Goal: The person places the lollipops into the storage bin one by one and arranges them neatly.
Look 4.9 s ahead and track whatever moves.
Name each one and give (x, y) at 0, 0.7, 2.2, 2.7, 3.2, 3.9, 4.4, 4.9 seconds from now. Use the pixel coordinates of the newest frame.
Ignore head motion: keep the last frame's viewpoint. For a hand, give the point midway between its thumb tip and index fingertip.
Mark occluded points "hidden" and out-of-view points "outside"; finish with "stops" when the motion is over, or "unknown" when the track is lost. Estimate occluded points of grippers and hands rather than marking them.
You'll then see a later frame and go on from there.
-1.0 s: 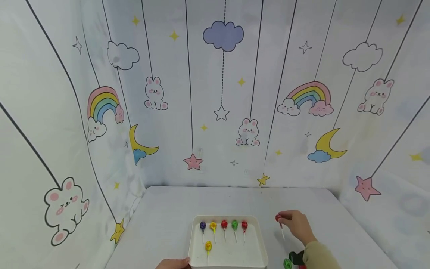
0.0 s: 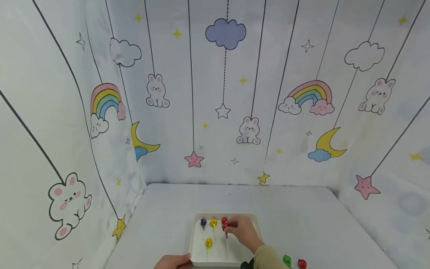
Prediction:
red lollipop: (225, 228) (220, 242) stops
red lollipop: (302, 264) (302, 264) (302, 264) (302, 264) (302, 264) (301, 264) (300, 256) (262, 224)
right hand: (226, 229) (221, 245) (223, 243) (254, 224) (306, 235) (301, 264) (300, 258) (263, 225)

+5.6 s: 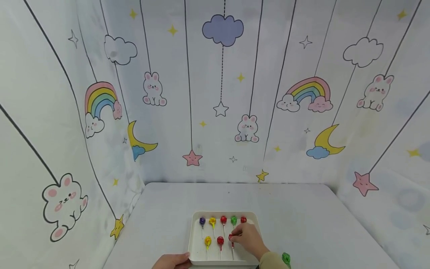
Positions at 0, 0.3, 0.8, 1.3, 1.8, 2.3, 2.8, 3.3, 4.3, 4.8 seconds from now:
green lollipop: (286, 259) (286, 259) (286, 259) (286, 259) (286, 259) (286, 259) (286, 259) (287, 257) (286, 250) (263, 232)
right hand: (232, 240) (232, 243) (231, 243) (232, 243) (235, 239) (261, 233) (290, 245) (288, 257) (287, 251) (265, 234)

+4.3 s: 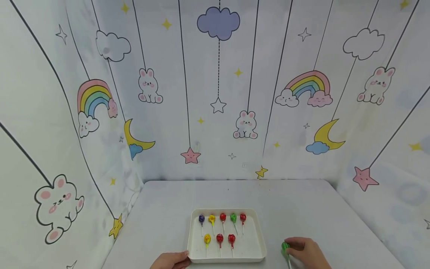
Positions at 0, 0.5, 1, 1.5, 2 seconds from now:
green lollipop: (285, 247) (262, 230) (240, 232) (242, 239) hidden
right hand: (286, 248) (264, 231) (241, 233) (242, 241) unknown

